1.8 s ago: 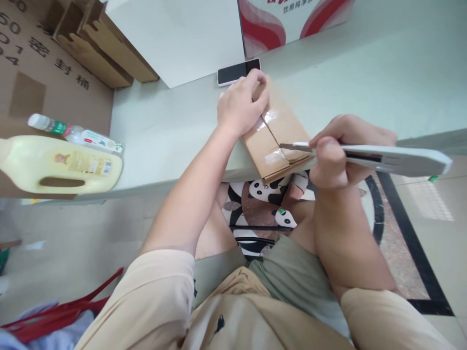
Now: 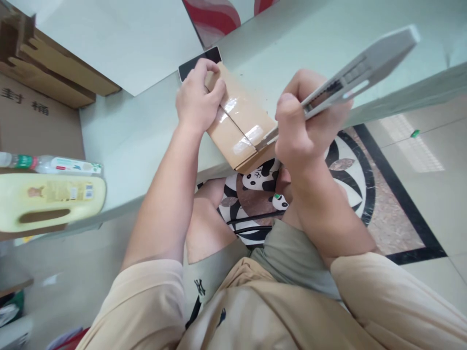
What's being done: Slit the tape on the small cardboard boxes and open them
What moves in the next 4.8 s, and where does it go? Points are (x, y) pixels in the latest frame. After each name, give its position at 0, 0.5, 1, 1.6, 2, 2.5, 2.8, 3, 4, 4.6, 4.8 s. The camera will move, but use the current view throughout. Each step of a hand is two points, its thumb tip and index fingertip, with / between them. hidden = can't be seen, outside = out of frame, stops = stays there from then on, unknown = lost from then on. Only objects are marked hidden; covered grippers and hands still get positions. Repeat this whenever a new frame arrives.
white utility knife: (343, 86) (281, 61) (244, 68) (247, 65) (252, 78) (255, 82) (255, 82) (256, 82) (256, 78) (256, 84) (256, 84)
small brown cardboard box: (237, 119) (228, 118) (220, 117) (221, 114) (221, 119) stops
left hand: (222, 87)/(217, 74) (206, 86)/(208, 72) (320, 206)/(336, 195) (321, 203)/(328, 210) (241, 176)/(250, 184) (237, 183)/(247, 189) (234, 183)/(248, 186) (230, 180)/(250, 189) (293, 215)/(326, 192) (246, 208)/(249, 194) (238, 203)/(243, 200)
right hand: (284, 94)/(291, 123) (245, 98)/(241, 114) (228, 108)/(225, 106) (233, 102)/(233, 108) (234, 106)/(236, 109) (238, 106)/(238, 112) (237, 105)/(237, 110) (237, 105)/(236, 110) (239, 106)/(239, 115) stops

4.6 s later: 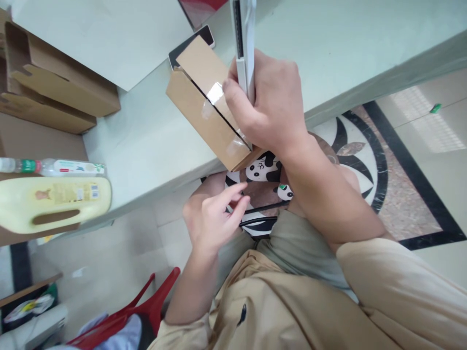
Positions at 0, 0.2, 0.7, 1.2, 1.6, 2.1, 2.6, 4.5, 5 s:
white utility knife: (244, 51) (246, 51) (247, 52) (250, 51) (280, 53) (263, 92) (234, 96) stops
small brown cardboard box: (209, 104) (209, 104) (211, 105) (210, 105) (207, 107) (196, 134) (192, 134) (176, 151) (206, 134)
left hand: (246, 200)/(249, 185) (238, 195)/(242, 191) (236, 190)/(239, 189) (229, 186)/(224, 185) (250, 160)/(211, 123) (176, 172)/(155, 164) (180, 176)/(171, 171) (143, 184)/(158, 174) (189, 188)/(175, 174)
right hand: (227, 79)/(227, 94) (228, 80)/(229, 94) (228, 79)/(231, 95) (230, 80)/(227, 92) (258, 28)/(249, 76) (257, 101)/(258, 102) (230, 154)/(219, 138) (239, 87)/(237, 97) (229, 124)/(231, 122)

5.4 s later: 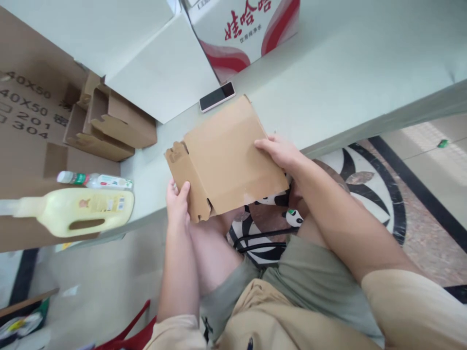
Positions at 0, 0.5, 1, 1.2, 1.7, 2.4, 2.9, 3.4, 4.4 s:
white utility knife: (251, 130) (251, 130) (251, 130) (251, 130) (247, 130) (113, 123) (161, 141) (232, 147) hidden
small brown cardboard box: (226, 158) (252, 131) outside outside outside stops
small brown cardboard box: (124, 119) (124, 119) (124, 119) (124, 119) (124, 119) (131, 118) (171, 143) (217, 134) (239, 136)
left hand: (189, 180)/(177, 175) (179, 145)/(189, 141) (168, 147)/(176, 145) (167, 147)/(174, 145) (152, 158)/(158, 156) (131, 173)/(132, 172) (114, 184)/(122, 181) (162, 157)/(164, 154) (177, 154)/(179, 162)
right hand: (254, 144)/(255, 149) (285, 112)/(285, 120) (375, 43)/(389, 53) outside (251, 136)/(256, 133) (128, 135)/(108, 118) (162, 139)/(162, 141) (224, 144)/(222, 119) unknown

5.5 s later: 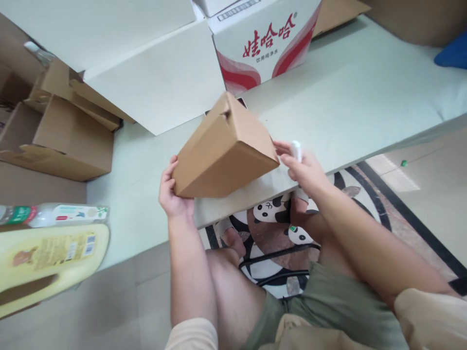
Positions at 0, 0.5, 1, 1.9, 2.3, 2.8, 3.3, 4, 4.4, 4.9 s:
white utility knife: (297, 156) (271, 177) (259, 202) (318, 167) (269, 167) (283, 177) hidden hidden (319, 281) hidden
small brown cardboard box: (225, 151) (221, 154) (246, 170) (245, 171) (241, 174) (242, 175) (244, 171) (250, 168) (251, 169) (226, 163)
left hand: (173, 178)/(178, 165) (188, 176)/(205, 164) (221, 169)/(217, 161) (227, 172)/(232, 154) (228, 174)/(234, 155) (228, 174)/(233, 155) (228, 172)/(231, 155) (229, 172)/(230, 154) (228, 172)/(228, 153) (193, 170)/(197, 161)
right hand: (279, 154)/(272, 140) (255, 181)/(249, 140) (262, 202)/(233, 185) (289, 179)/(275, 153) (259, 172)/(252, 162) (269, 176)/(260, 178) unknown

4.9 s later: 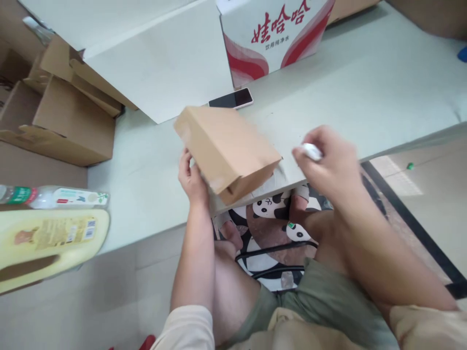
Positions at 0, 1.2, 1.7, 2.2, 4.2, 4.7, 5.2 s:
white utility knife: hidden (294, 152) (313, 152) (312, 148) hidden (307, 160) (307, 160)
small brown cardboard box: (228, 153) (237, 145) (242, 162) (229, 158) (228, 158) (229, 143) (462, 46)
left hand: (194, 159)/(198, 151) (199, 166)/(202, 165) (199, 160)/(208, 164) (183, 161)/(190, 168) unknown

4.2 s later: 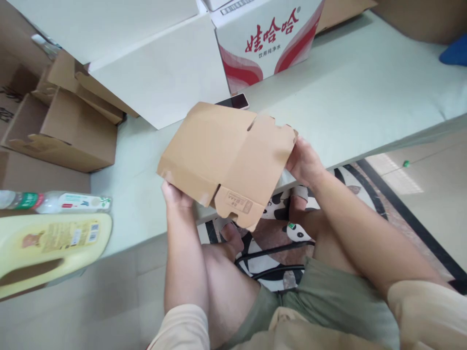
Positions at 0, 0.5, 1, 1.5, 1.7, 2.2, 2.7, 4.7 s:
white utility knife: hidden (302, 160) (302, 160) (302, 160) (294, 155) (208, 152) (68, 146) (300, 178)
small brown cardboard box: (226, 160) (227, 146) (434, 53) (334, 25) stops
small brown cardboard box: (67, 131) (67, 131) (67, 131) (67, 131) (67, 131) (67, 131) (71, 139) (236, 172)
right hand: (290, 135)/(277, 138) (264, 168)/(264, 171) (407, 145)/(440, 152) (313, 102)/(320, 114) (295, 164)/(292, 155) (196, 166)/(200, 166) (80, 158)/(42, 133) (273, 178)/(276, 169)

